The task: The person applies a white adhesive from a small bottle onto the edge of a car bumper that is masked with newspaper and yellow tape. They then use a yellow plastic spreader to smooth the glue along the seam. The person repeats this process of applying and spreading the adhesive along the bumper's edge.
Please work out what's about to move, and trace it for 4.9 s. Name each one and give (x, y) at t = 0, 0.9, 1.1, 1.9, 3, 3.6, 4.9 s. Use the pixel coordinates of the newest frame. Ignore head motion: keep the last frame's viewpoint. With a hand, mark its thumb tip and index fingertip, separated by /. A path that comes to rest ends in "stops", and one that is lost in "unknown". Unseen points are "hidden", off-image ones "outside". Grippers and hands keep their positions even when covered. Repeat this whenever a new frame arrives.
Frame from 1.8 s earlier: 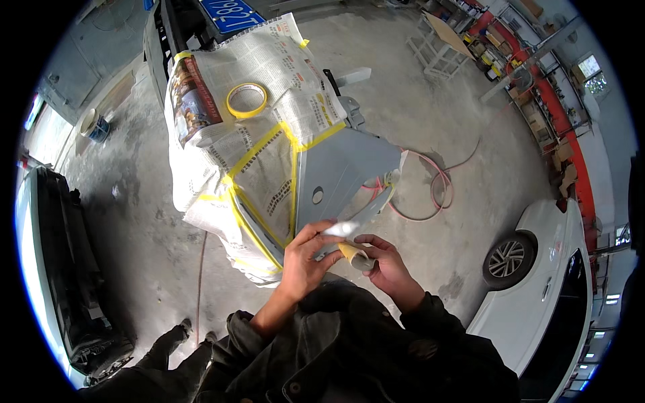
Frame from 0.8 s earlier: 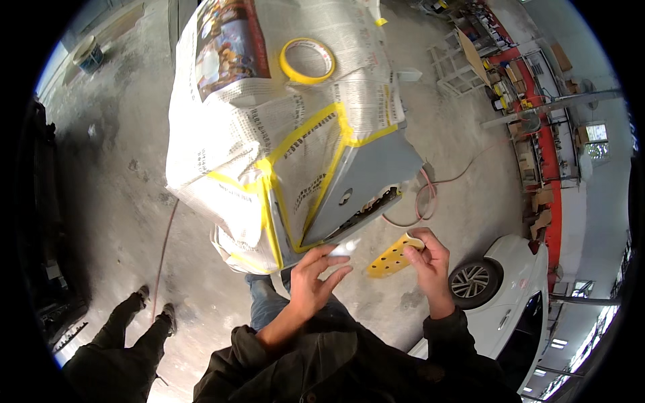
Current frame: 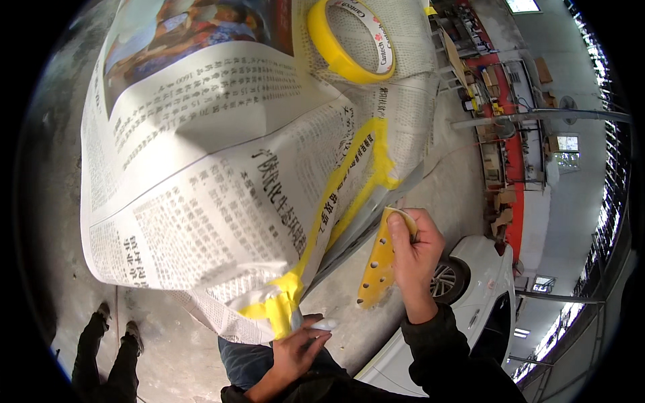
yellow perforated sanding sheet: (381, 260) (365, 249) (365, 241) (361, 245) (367, 251) (367, 238) (380, 244)
right hand: (392, 220)/(393, 222) (375, 208)/(392, 231) (377, 206)/(393, 230) (369, 210)/(388, 232) (371, 209)/(391, 231) (370, 206)/(389, 228) (371, 210)/(379, 216)

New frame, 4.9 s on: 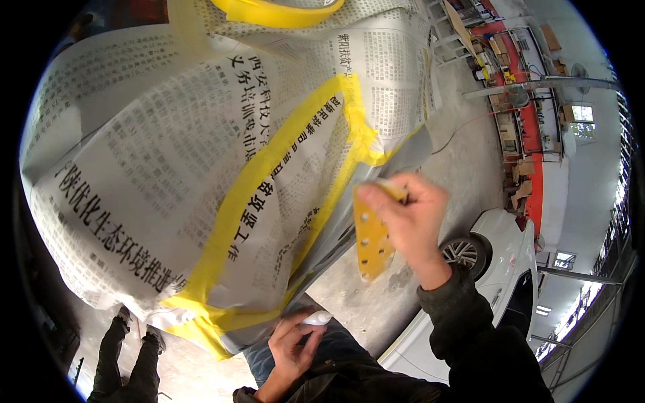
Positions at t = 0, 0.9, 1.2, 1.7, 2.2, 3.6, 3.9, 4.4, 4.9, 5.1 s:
small white glue bottle: (316, 318) (318, 320) (321, 319) (328, 318) (326, 321) (327, 322) (340, 302) (374, 239) (348, 264) (365, 246)
yellow perforated sanding sheet: (373, 234) (363, 241) (358, 245) (357, 228) (352, 227) (384, 286) (408, 298) stops
left hand: (322, 331)/(318, 325) (322, 332)/(318, 325) (325, 331)/(321, 325) (332, 330)/(328, 324) (333, 331)/(327, 326) (333, 333)/(329, 328) (344, 315)/(335, 302) (371, 259)/(354, 195) (352, 281)/(333, 218) (366, 266)/(348, 194)
right hand: (358, 193)/(370, 199) (357, 196)/(372, 207) (355, 202)/(373, 214) (362, 190)/(391, 219) (364, 188)/(387, 218) (377, 248)/(394, 256) (402, 261)/(404, 260) (408, 260)/(409, 261) stops

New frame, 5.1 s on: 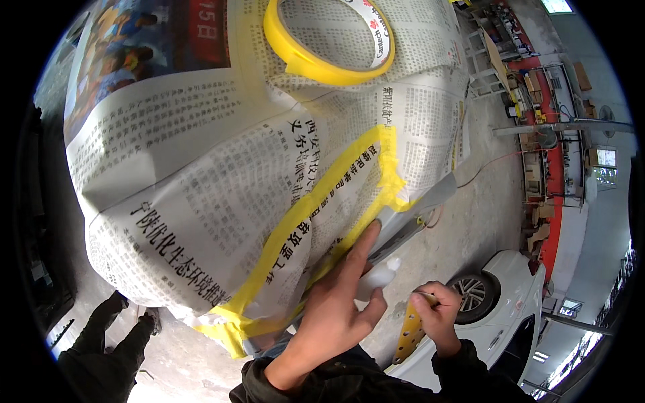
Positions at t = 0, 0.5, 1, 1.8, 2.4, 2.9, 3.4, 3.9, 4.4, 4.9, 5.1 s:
small white glue bottle: (377, 277) (362, 284) (344, 325) (362, 310) (415, 306) (416, 301) (415, 305) (416, 303) (421, 300) stops
yellow perforated sanding sheet: (411, 329) (416, 314) (391, 254) (405, 333) (412, 330) (412, 329) (407, 334) (410, 332) (413, 329) stops
left hand: (375, 295)/(369, 228) (357, 300)/(360, 240) (340, 332)/(339, 301) (360, 322)/(347, 309) (392, 311)/(388, 291) (355, 275)/(368, 259) (355, 266)/(365, 258) (365, 267)/(370, 265) (371, 266)/(385, 256) (367, 271)/(380, 261) (363, 271)/(379, 258)
right hand: (412, 297)/(414, 296) (420, 281)/(424, 281) (384, 221)/(396, 221) (379, 307)/(373, 279) (402, 310)/(400, 303) (411, 304)/(407, 300) (405, 307)/(403, 301) (409, 305)/(409, 298) (409, 305)/(406, 301) (414, 305)/(411, 301) (414, 306)/(411, 303)

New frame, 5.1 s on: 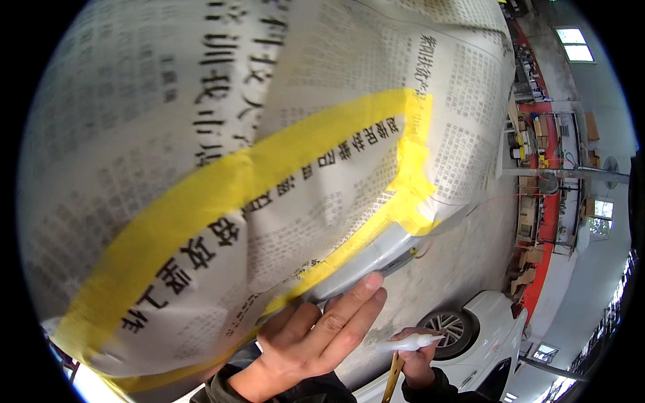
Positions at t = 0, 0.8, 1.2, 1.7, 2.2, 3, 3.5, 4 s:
small white glue bottle: (408, 344) (408, 347) (403, 349) (411, 356) (446, 368) (486, 384) (488, 379) (511, 349)
yellow perforated sanding sheet: (393, 377) (393, 383) (389, 384) (399, 393) outside outside outside (468, 390)
left hand: (343, 305)/(368, 292) (355, 282)/(375, 266) (340, 292)/(355, 283) (312, 290)/(305, 288) (337, 237)/(317, 239) (329, 262)/(326, 239) (325, 252)/(310, 234) unknown
right hand: (396, 348)/(393, 344) (396, 352)/(393, 345) (391, 356)/(390, 345) (404, 364)/(399, 354) (432, 380)/(445, 362) (479, 395)/(475, 384) (483, 389)/(476, 379) (503, 359)/(497, 350)

